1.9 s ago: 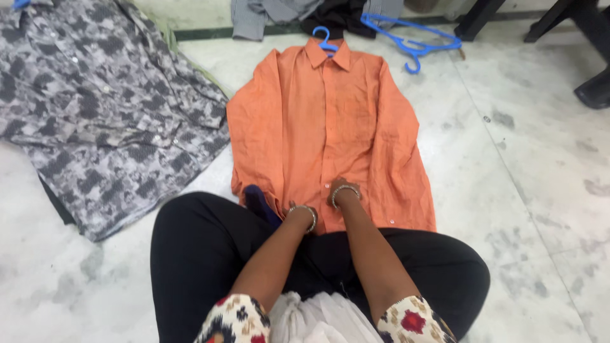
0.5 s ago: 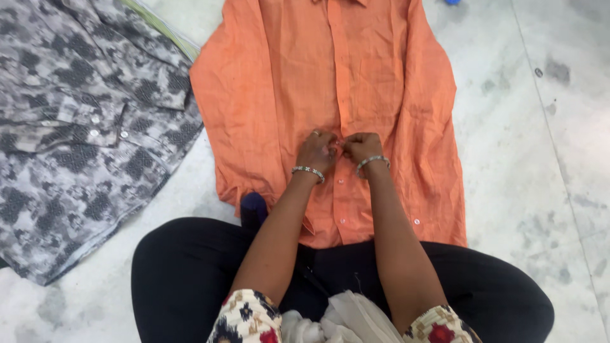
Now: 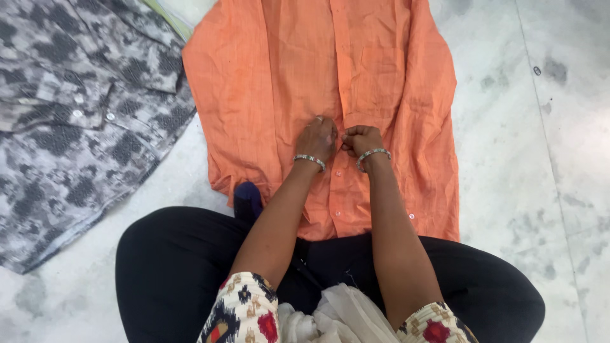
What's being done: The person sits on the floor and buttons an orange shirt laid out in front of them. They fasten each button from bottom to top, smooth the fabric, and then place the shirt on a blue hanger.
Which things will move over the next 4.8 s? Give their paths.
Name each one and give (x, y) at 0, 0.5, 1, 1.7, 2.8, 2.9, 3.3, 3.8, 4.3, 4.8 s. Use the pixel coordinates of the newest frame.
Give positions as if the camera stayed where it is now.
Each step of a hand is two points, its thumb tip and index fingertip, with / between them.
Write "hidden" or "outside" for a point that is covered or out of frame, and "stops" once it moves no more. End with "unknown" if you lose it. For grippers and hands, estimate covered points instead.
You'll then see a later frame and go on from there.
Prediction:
orange long-sleeved shirt: (334, 105) (332, 107) (330, 109) (330, 112) stops
left hand: (332, 133)/(332, 133) (333, 130)/(330, 130) (331, 130)/(332, 129) (331, 134)/(327, 128) (330, 133)/(323, 129) (330, 134)/(322, 130) (329, 135)/(321, 131) (333, 135)/(326, 127) (332, 157)/(330, 125) (335, 162)/(331, 123)
right hand: (344, 135)/(345, 134) (350, 132)/(343, 134) (340, 137)/(342, 135) (345, 137)/(347, 134) (341, 136)/(344, 136) (340, 136)/(344, 136) (339, 135)/(344, 135) (342, 134)/(347, 136) (343, 141)/(356, 123) (337, 134)/(344, 136)

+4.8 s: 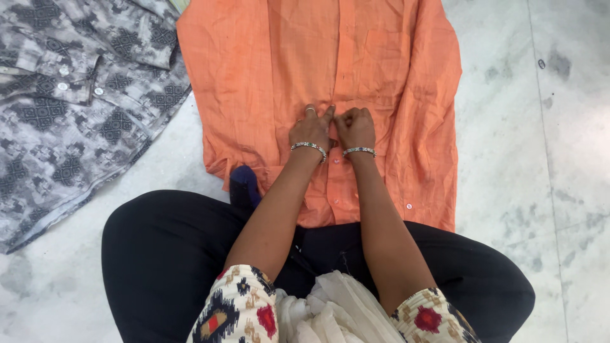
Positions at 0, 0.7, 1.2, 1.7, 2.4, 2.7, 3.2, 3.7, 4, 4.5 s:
orange long-sleeved shirt: (332, 95) (332, 96) (332, 88) (334, 82) stops
left hand: (335, 146)/(332, 105) (336, 147)/(332, 105) (334, 122)/(334, 97) (320, 84)/(327, 59) (328, 94)/(336, 61) (328, 94)/(335, 63) (325, 98)/(335, 65) (322, 97)/(334, 66) (329, 95)/(335, 62) (326, 93)/(335, 68)
right hand: (338, 117)/(345, 119) (357, 110)/(358, 109) (351, 92)/(355, 91) (327, 75)/(346, 65) (344, 70)/(342, 70) stops

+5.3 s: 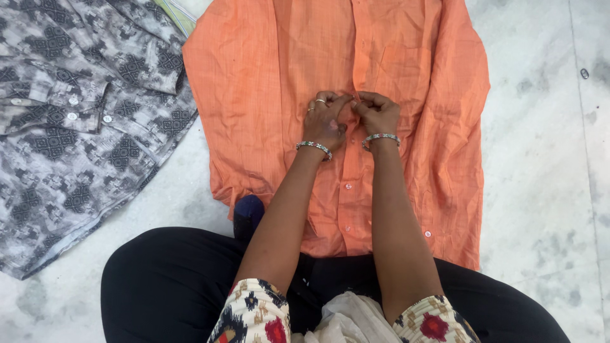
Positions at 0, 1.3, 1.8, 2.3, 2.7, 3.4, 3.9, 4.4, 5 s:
left hand: (339, 128)/(349, 98) (338, 124)/(348, 97) (341, 130)/(347, 99) (340, 125)/(348, 93) (353, 102)/(341, 82) (352, 94)/(344, 82) (348, 90)/(345, 86) (348, 93)/(348, 86) (347, 88)/(341, 81)
right hand: (354, 102)/(357, 95) (359, 98)/(357, 97) (355, 97)/(354, 98) (354, 89)/(356, 96) (359, 85)/(360, 92) (359, 84)/(359, 89) (359, 80)/(357, 88) (360, 83)/(361, 79) (358, 84)/(363, 82)

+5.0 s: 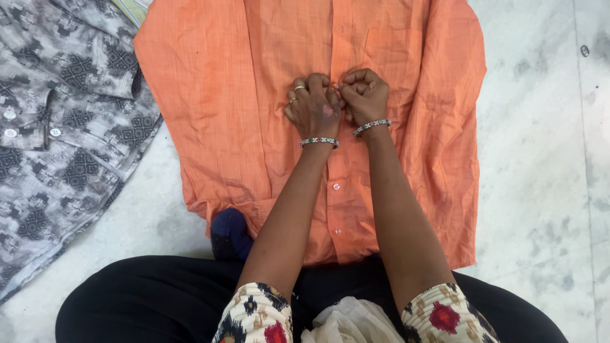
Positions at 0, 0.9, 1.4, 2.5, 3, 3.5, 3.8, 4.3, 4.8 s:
orange long-sleeved shirt: (327, 105) (341, 114) (356, 145) (352, 129) (362, 98) (349, 95) (357, 87) (348, 103) (340, 62)
left hand: (329, 88)/(323, 81) (326, 182)/(333, 154) (321, 245)/(329, 229) (321, 231)/(317, 213) (345, 217)/(337, 199) (332, 230)/(330, 206) (327, 228)/(326, 210) (332, 197)/(328, 186) (331, 41)/(336, 1)
right hand: (342, 83)/(347, 81) (338, 124)/(353, 97) (358, 199)/(357, 189) (357, 218)/(357, 206) (363, 209)/(370, 199) (370, 215)/(355, 192) (345, 193)/(365, 188) (347, 164)/(362, 156) (342, 22)/(372, 8)

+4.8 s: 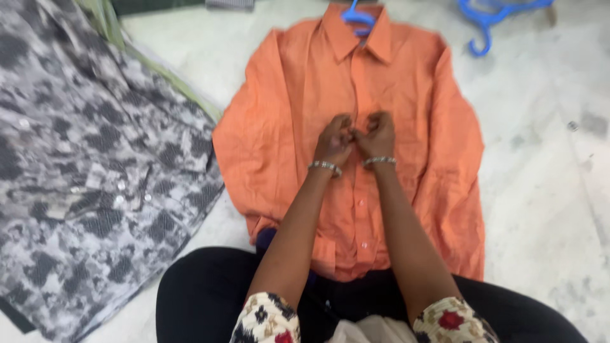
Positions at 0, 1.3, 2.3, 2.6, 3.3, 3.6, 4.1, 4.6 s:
left hand: (347, 143)/(348, 121) (355, 129)/(356, 114) (352, 119)/(352, 120) stops
right hand: (353, 131)/(371, 122) (365, 119)/(363, 121) (365, 115)/(362, 114) (365, 114)/(362, 114) (359, 123)/(360, 116) (359, 127)/(358, 117) (359, 130)/(365, 110) (352, 126)/(359, 116)

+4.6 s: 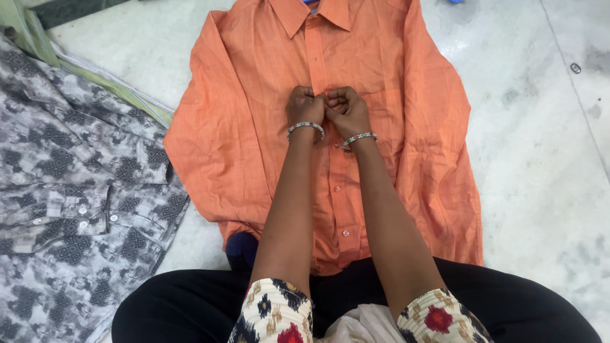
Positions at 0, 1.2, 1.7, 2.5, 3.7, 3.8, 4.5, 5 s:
left hand: (320, 97)/(314, 97) (322, 104)/(319, 93) (322, 105)/(320, 94) (303, 58)/(302, 47) (311, 47)/(305, 49) (311, 50)/(306, 53) stops
right hand: (324, 107)/(331, 96) (331, 99)/(335, 94) (333, 104)/(333, 93) (323, 95)/(334, 86) (329, 39)/(328, 45) (324, 41)/(326, 47) (325, 49)/(322, 50) (324, 50)/(319, 51)

